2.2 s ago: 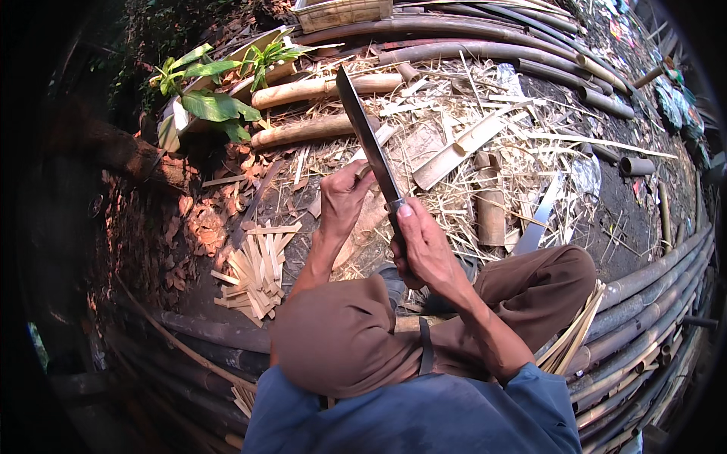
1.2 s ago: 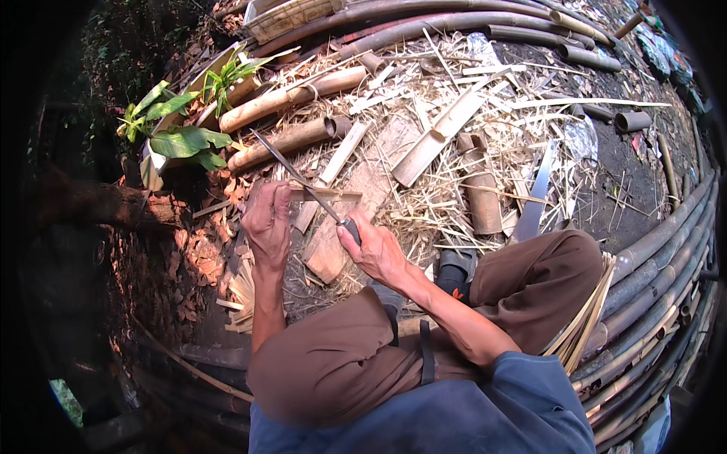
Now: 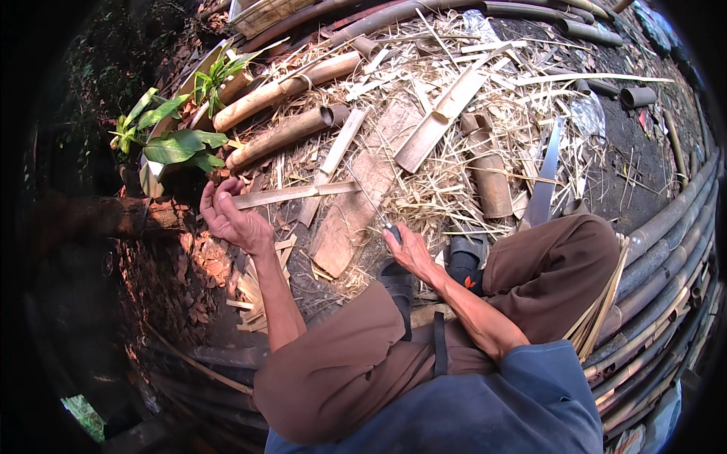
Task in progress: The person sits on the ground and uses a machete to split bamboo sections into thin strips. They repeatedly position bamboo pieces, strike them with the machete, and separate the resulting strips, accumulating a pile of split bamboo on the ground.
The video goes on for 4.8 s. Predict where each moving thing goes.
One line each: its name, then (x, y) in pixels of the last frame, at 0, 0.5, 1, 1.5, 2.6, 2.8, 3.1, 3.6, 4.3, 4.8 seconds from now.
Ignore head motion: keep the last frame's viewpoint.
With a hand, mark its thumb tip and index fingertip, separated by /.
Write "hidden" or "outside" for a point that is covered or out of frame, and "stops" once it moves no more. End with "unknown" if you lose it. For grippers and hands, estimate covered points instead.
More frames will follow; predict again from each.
machete with black handle: (370, 202) (310, 206) (318, 206) (354, 197) (359, 203) (368, 211) (385, 207) (298, 220) (371, 202) (346, 212)
thin bamboo strip with dark skin: (291, 194) (297, 201) (311, 213) (313, 206) (313, 203) (310, 206) (310, 199) (308, 208) (307, 206) (311, 221)
left hand: (222, 192)/(210, 182) (228, 207)/(219, 202) (248, 217)/(240, 211) (245, 211)/(237, 202) (231, 210)/(238, 207) (230, 210)/(242, 211) (228, 202)/(237, 198) (217, 224)/(252, 220) (238, 202)/(247, 201) (232, 229)/(254, 216)
right hand: (386, 232)/(393, 234) (343, 240)/(354, 233) (347, 245)/(354, 241) (372, 227)/(381, 226) (378, 233)/(385, 234) (381, 237)/(390, 237) (397, 231)/(406, 236) (340, 255)/(350, 248) (383, 233)/(392, 228) (368, 242)/(374, 240)

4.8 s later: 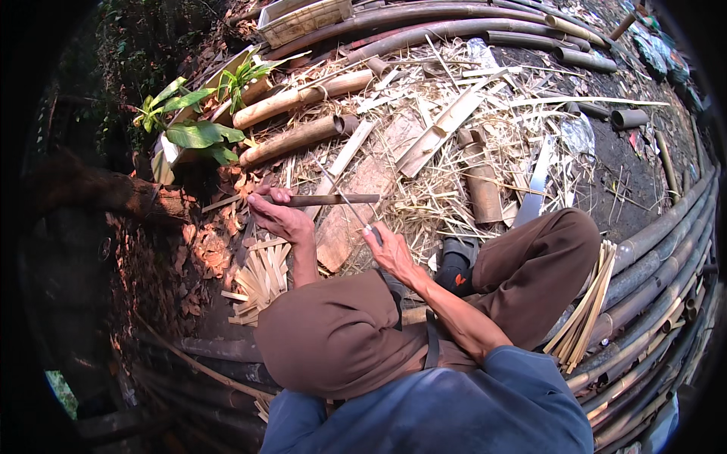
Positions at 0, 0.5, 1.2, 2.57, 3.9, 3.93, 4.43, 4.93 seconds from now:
machete with black handle: (349, 204) (348, 199) (346, 209) (394, 202) (358, 201) (359, 205) (331, 195) (336, 200)
thin bamboo strip with dark skin: (318, 200) (330, 196) (324, 193) (351, 151) (317, 196) (318, 197) (311, 183) (315, 184)
left hand: (247, 197)/(268, 190) (254, 196)/(279, 197) (252, 181)/(276, 184) (362, 201)/(361, 187) (261, 194)/(271, 196) (261, 193)/(271, 195) (249, 174)/(262, 176) (248, 177)/(261, 183)
right hand: (366, 233)/(371, 233) (370, 230)/(379, 230) (372, 236)/(380, 238) (399, 226)/(402, 236) (365, 223)/(370, 228) (366, 225)/(371, 231) (358, 230)/(362, 233) (353, 235)/(360, 231)

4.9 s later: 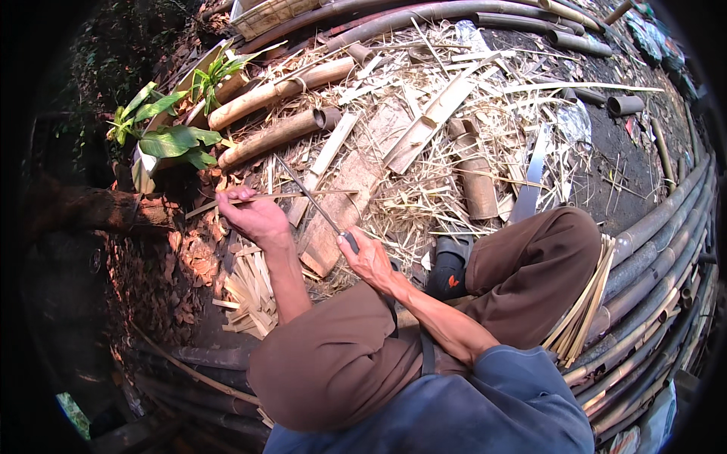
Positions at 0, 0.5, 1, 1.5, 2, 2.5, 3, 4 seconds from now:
machete with black handle: (318, 205) (372, 211) (353, 212) (365, 208) (340, 214) (374, 216) (378, 198) (314, 182)
thin bamboo strip with dark skin: (293, 194) (295, 187) (293, 196) (293, 200) (292, 203) (291, 206) (302, 185) (322, 188)
left hand: (219, 194)/(235, 199) (232, 180)/(245, 181) (226, 194)/(251, 199) (225, 209)/(250, 211) (230, 213)/(257, 216) (226, 234)/(250, 209) (317, 197)/(321, 191) (311, 188)/(334, 194)
right hand: (339, 243)/(346, 236) (379, 234)/(385, 235) (353, 235)/(360, 234) (373, 234)/(380, 236) (362, 244)/(370, 242) (388, 238)/(393, 243) (392, 220)/(396, 234) (369, 239)/(359, 213)

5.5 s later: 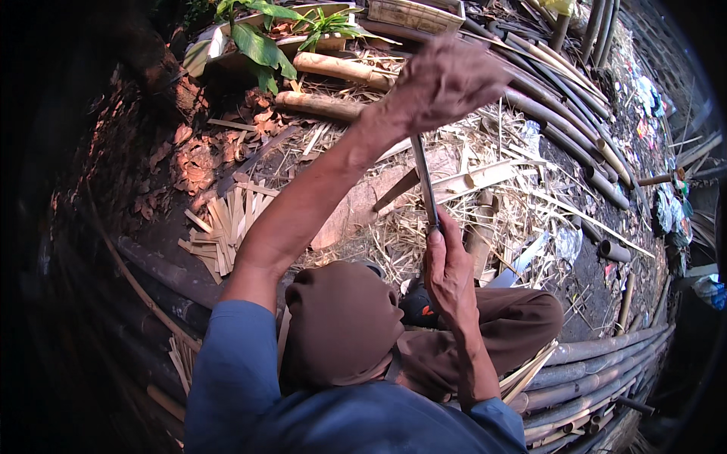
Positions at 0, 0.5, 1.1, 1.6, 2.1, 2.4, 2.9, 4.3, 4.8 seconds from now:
machete with black handle: (426, 187) (408, 188) (442, 155) (451, 146) (430, 152) (424, 168) (403, 183) (407, 177) (405, 197)
thin bamboo strip with dark skin: (398, 190) (398, 185) (424, 170) (439, 157) (425, 156) (434, 150) (428, 159) (428, 159) (430, 168)
left hand: (494, 73)/(486, 65) (437, 130)/(432, 117) (457, 135)/(447, 120) (464, 133)/(458, 122) (460, 127)/(442, 119) (461, 130)/(447, 125) (456, 144)/(455, 119) (463, 130)/(448, 125) (464, 139)/(455, 135)
right hand: (441, 232)/(438, 210) (423, 225)/(421, 205) (441, 197)/(444, 192) (449, 189)/(456, 183) (431, 196)/(439, 187) (423, 204)/(432, 196) (406, 203)/(407, 214) (413, 217)/(420, 208) (408, 226)/(414, 220)

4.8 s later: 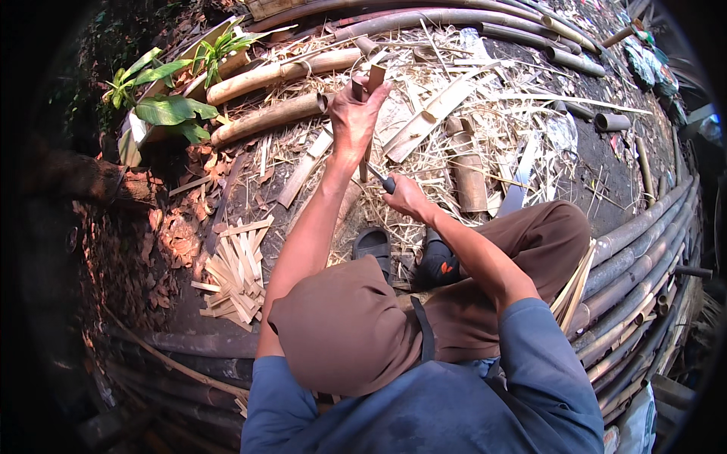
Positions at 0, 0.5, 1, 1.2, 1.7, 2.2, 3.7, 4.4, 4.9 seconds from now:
machete with black handle: (369, 167) (368, 169) (359, 206) (365, 202) (374, 204) (324, 202) (364, 181) (356, 192) (359, 192)
thin bamboo strip with dark skin: (368, 131) (363, 130) (312, 153) (310, 150) (279, 176) (312, 180) (218, 231) (285, 264) (275, 252)
thin pale bamboo strip: (358, 127) (347, 130) (307, 174) (304, 170) (304, 208) (304, 208) (286, 217) (260, 250) (272, 259)
left hand: (385, 84)/(375, 84) (366, 83)/(353, 87) (268, 134)/(270, 152) (268, 134)/(269, 153) (197, 177)/(204, 182) (264, 182)/(282, 183) (169, 280)/(184, 263) (218, 281)/(228, 261) (221, 276)/(230, 256)
right hand: (386, 193)/(390, 184) (396, 186)/(398, 179) (371, 225)/(378, 226) (384, 226)/(393, 229) (388, 228)/(389, 240) (353, 236)/(362, 229) (355, 212)/(355, 195) (339, 230)/(331, 222) (350, 237)/(334, 227)

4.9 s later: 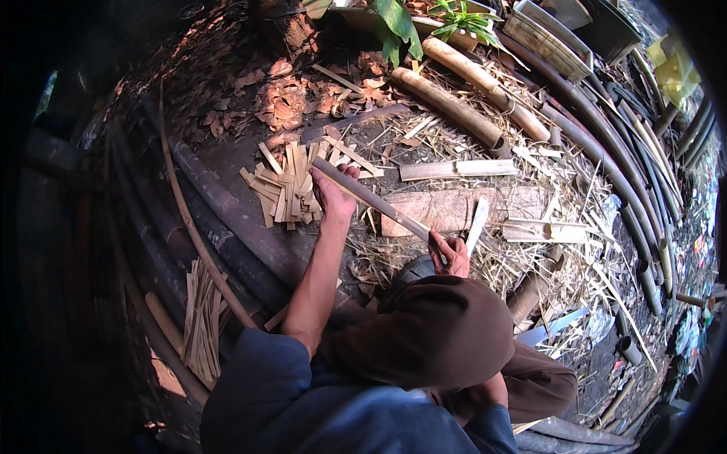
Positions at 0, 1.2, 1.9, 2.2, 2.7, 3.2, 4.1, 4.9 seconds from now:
machete with black handle: (475, 232) (482, 213) (472, 239) (468, 245) (467, 264) (468, 258) (487, 252) (560, 180)
thin bamboo strip with dark skin: (373, 201) (207, 280) hidden hidden hidden hidden hidden hidden
thin pale bamboo strip: (373, 205) (206, 285) hidden hidden hidden hidden hidden hidden
wide split bamboo section: (458, 169) (458, 169) (458, 169) (458, 169) (466, 157) (501, 128) (469, 86) (503, 193)
left hand: (308, 167)/(331, 162) (219, 268)/(214, 259) (222, 269)/(211, 260) (390, 201)/(393, 185) (423, 169)/(426, 162) (441, 137)/(448, 127) (484, 63)/(473, 64) (516, 198)/(517, 193)
right hand: (433, 252)/(433, 234) (468, 227)/(476, 212) (461, 279)/(482, 264) (449, 282)/(478, 264) (459, 290)/(459, 284) (451, 281)/(453, 279) (478, 275)/(478, 273) (545, 248)/(548, 230)

